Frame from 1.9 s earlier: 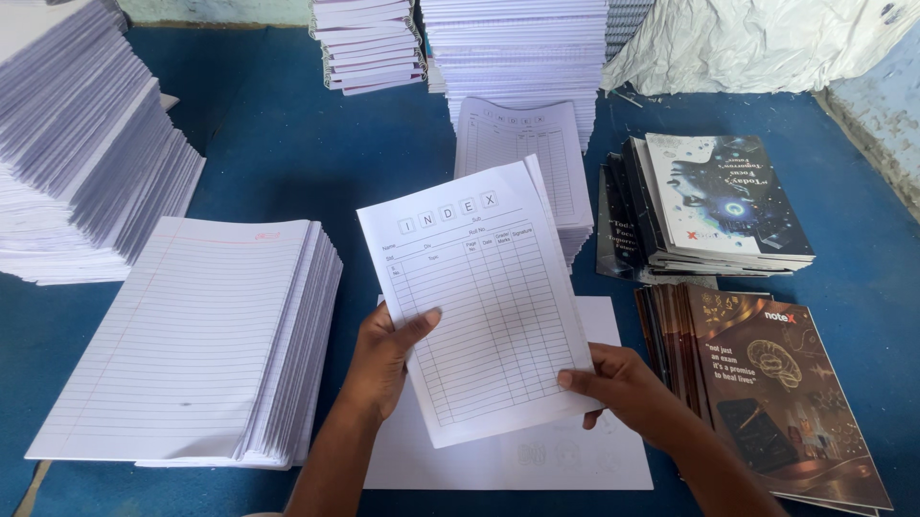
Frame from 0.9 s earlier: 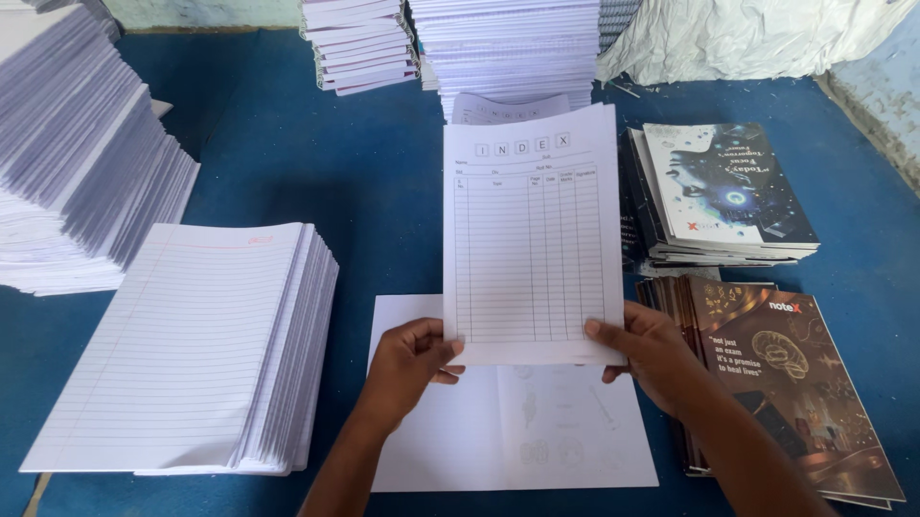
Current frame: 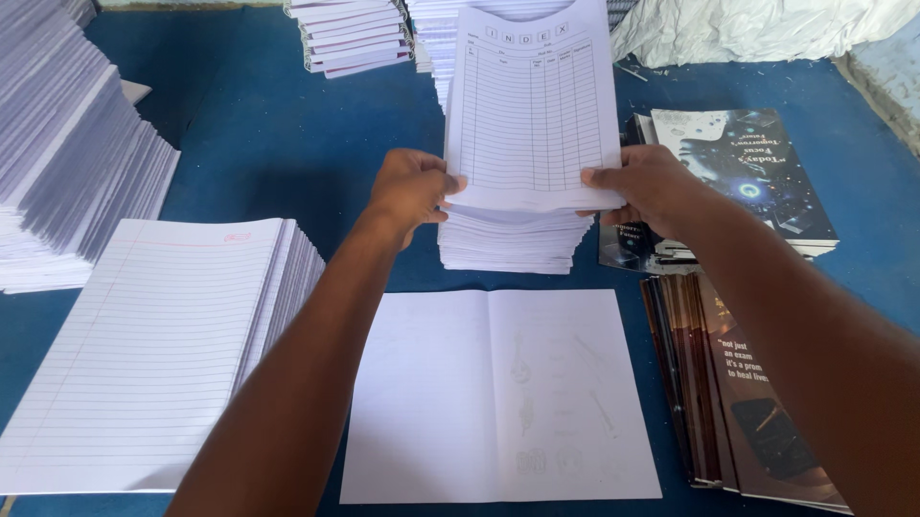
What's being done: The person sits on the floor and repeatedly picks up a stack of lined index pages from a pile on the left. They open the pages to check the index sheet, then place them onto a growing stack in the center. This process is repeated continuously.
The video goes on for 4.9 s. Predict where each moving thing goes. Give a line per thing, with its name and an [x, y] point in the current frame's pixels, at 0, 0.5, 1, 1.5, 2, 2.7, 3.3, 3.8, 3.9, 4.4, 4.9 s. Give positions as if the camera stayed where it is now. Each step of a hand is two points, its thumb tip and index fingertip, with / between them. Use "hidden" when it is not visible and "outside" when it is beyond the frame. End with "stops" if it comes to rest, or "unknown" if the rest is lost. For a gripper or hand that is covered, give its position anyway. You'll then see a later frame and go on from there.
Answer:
index-page booklet: [532, 112] [522, 129] [517, 143] stops
left hand: [462, 180]/[453, 175] [461, 188]/[449, 183] [461, 192]/[449, 189] [451, 191]/[443, 185] [457, 198]/[440, 182] [457, 199]/[464, 180] [457, 198]/[464, 179] [455, 200]/[461, 180] [454, 200]/[462, 181] [441, 195]/[427, 173] [397, 329]/[396, 312]
right hand: [587, 174]/[586, 177] [572, 178]/[576, 183] [564, 188]/[583, 184] [561, 194]/[595, 171] [563, 196]/[594, 192] [575, 189]/[615, 196] [568, 303]/[591, 282] [564, 400]/[575, 346] [566, 407]/[576, 348] stops

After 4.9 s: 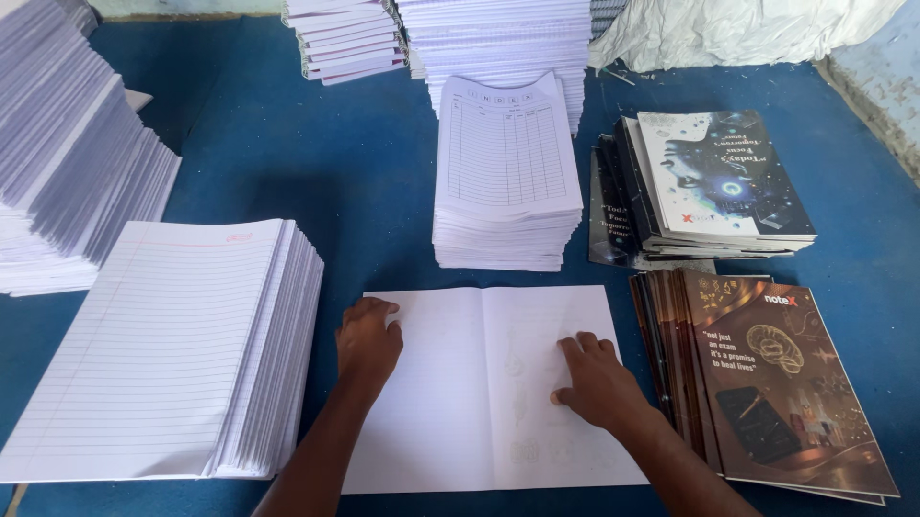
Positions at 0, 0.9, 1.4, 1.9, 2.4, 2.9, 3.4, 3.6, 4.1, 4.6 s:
left hand: [393, 327]/[393, 311] [392, 331]/[376, 302] [392, 332]/[378, 305] [392, 334]/[386, 306] [381, 350]/[358, 309] [382, 365]/[380, 367] [373, 356]/[380, 362] [380, 359]/[381, 364] [372, 354]/[381, 359] [377, 357]/[382, 367]

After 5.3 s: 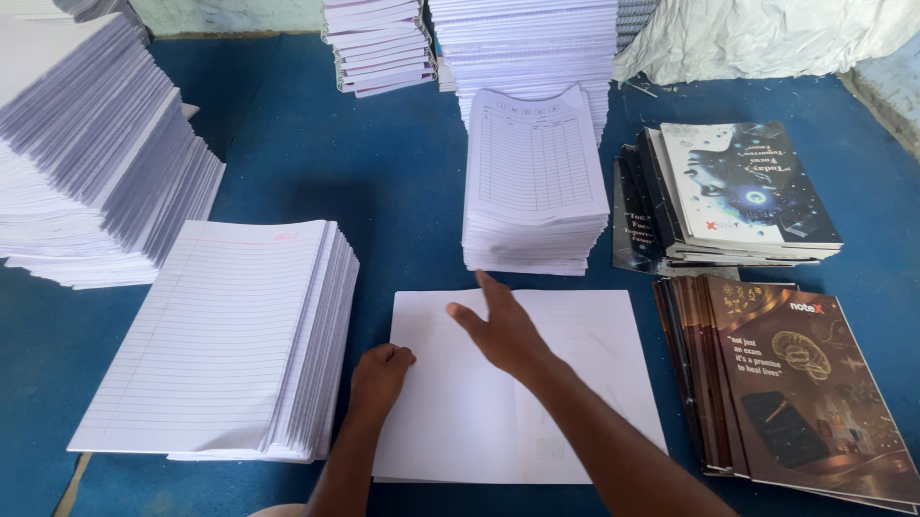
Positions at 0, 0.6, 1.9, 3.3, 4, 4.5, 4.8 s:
folded index sheet: [515, 385] [513, 383] [516, 382] [512, 381] [512, 385] [520, 405] [516, 433]
bundle of lined pages: [208, 332] [208, 332] [211, 333] [274, 326] [325, 289] [452, 256] [514, 276]
left hand: [410, 352]/[411, 363] [412, 344]/[398, 328] [408, 344]/[400, 347] [345, 344]/[340, 316] [351, 330]/[377, 306] [418, 340]/[410, 331] [414, 363]/[411, 355]
right hand: [448, 306]/[481, 270] [313, 322]/[346, 283] [276, 342]/[297, 351] [317, 318]/[331, 316] [368, 296]/[373, 284] [506, 271]/[497, 258] [573, 293]/[567, 282]

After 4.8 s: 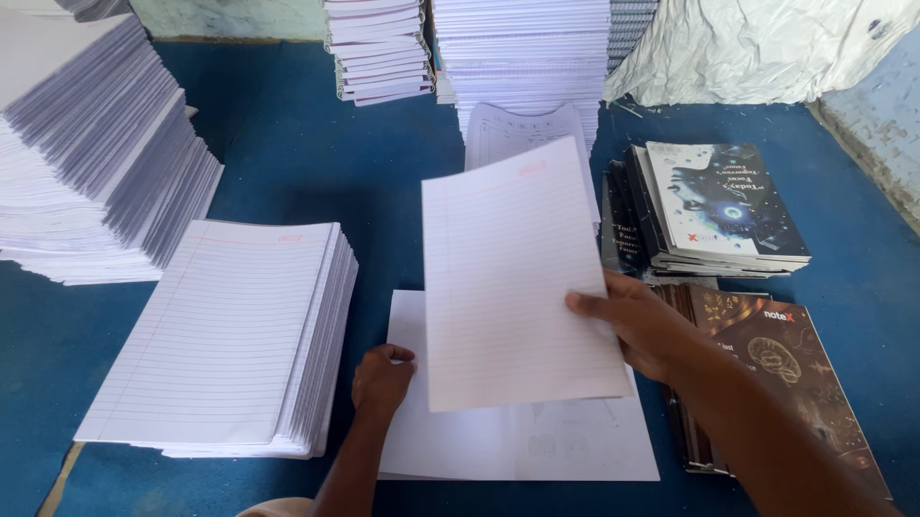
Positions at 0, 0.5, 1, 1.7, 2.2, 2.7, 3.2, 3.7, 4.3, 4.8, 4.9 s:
folded index sheet: [510, 434] [474, 385] [468, 386] [461, 385] [458, 384] [456, 385] [454, 385] [456, 380] [512, 384] [543, 382] [551, 383]
bundle of lined pages: [517, 280] [602, 352] [592, 377] [582, 378] [581, 377] [583, 376] [581, 375] [579, 379] [596, 379] [610, 379] [616, 379]
left hand: [413, 365]/[410, 357] [413, 368]/[410, 362] [414, 367]/[410, 362] [414, 367]/[411, 362] [415, 369]/[410, 362] [415, 368]/[412, 362] [417, 368]/[413, 363] [439, 360]/[402, 340] [504, 356]/[505, 364] [520, 424]/[528, 388] [515, 434]/[529, 396]
right hand: [572, 298]/[565, 288] [650, 365]/[646, 357] [636, 389]/[633, 382] [621, 389]/[623, 377] [621, 387]/[623, 378] [622, 386]/[623, 378] [620, 388]/[622, 376] [619, 390]/[621, 381] [618, 391]/[619, 383] [616, 394]/[627, 388] [615, 393]/[619, 391]

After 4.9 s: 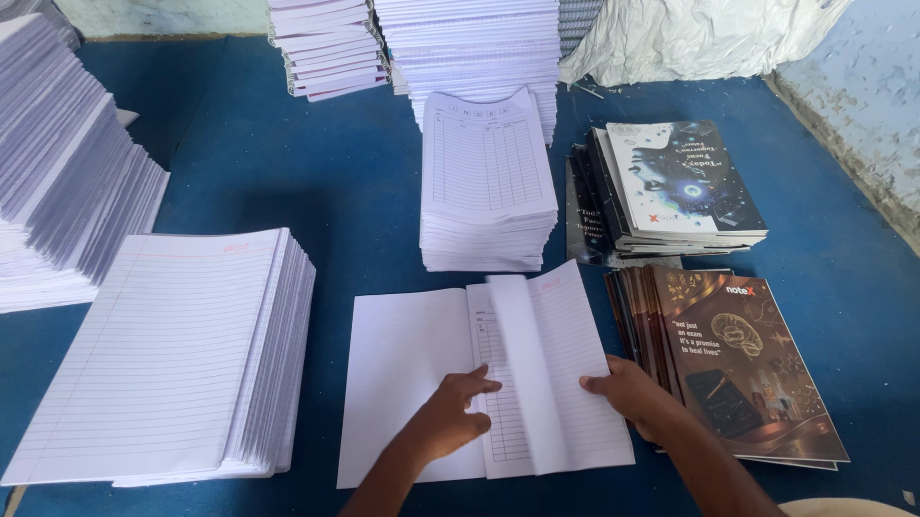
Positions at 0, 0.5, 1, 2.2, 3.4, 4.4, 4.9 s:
folded index sheet: [517, 376] [550, 374] [545, 370] [532, 330] [540, 342] [502, 332] [450, 297]
left hand: [483, 431]/[497, 391] [489, 422]/[499, 391] [463, 370]/[474, 367] [463, 350]/[472, 341] [485, 367]/[488, 361] [448, 348]/[458, 340] [404, 320]/[413, 306]
right hand: [582, 381]/[588, 378] [583, 377]/[585, 372] [576, 372]/[571, 361] [565, 364]/[557, 352] [558, 368]/[560, 344] [550, 363]/[545, 359] [534, 375]/[524, 368]

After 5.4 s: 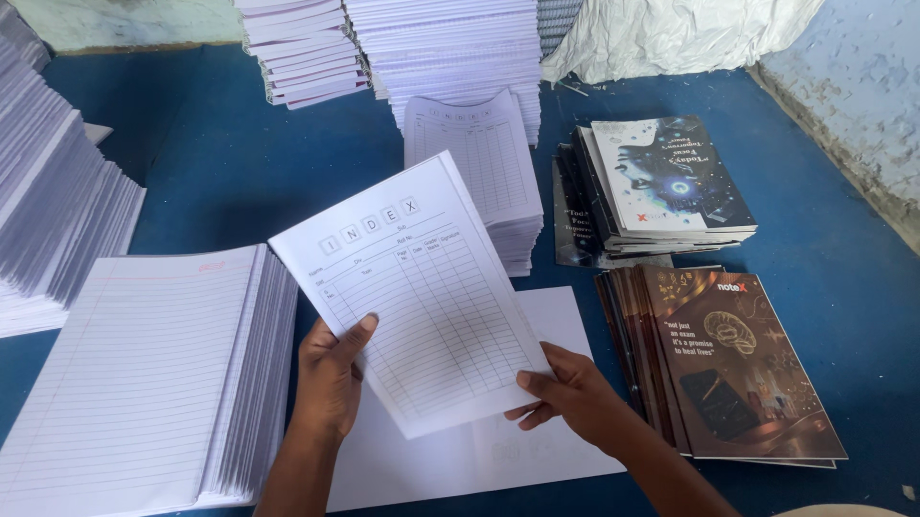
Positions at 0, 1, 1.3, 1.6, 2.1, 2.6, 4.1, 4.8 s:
folded index sheet: [420, 299] [488, 197] [496, 129] [489, 117] [475, 162] [472, 161] stops
left hand: [372, 319]/[379, 307] [424, 342]/[437, 343] [420, 358]/[424, 356] [428, 379]/[423, 369] [433, 386]/[425, 375] stops
right hand: [522, 372]/[508, 352] [551, 278]/[538, 278] [554, 202]/[548, 204] [544, 178]/[535, 176] [527, 195]/[522, 197] [521, 190]/[521, 201] [525, 199]/[534, 197] [523, 197]/[526, 203]

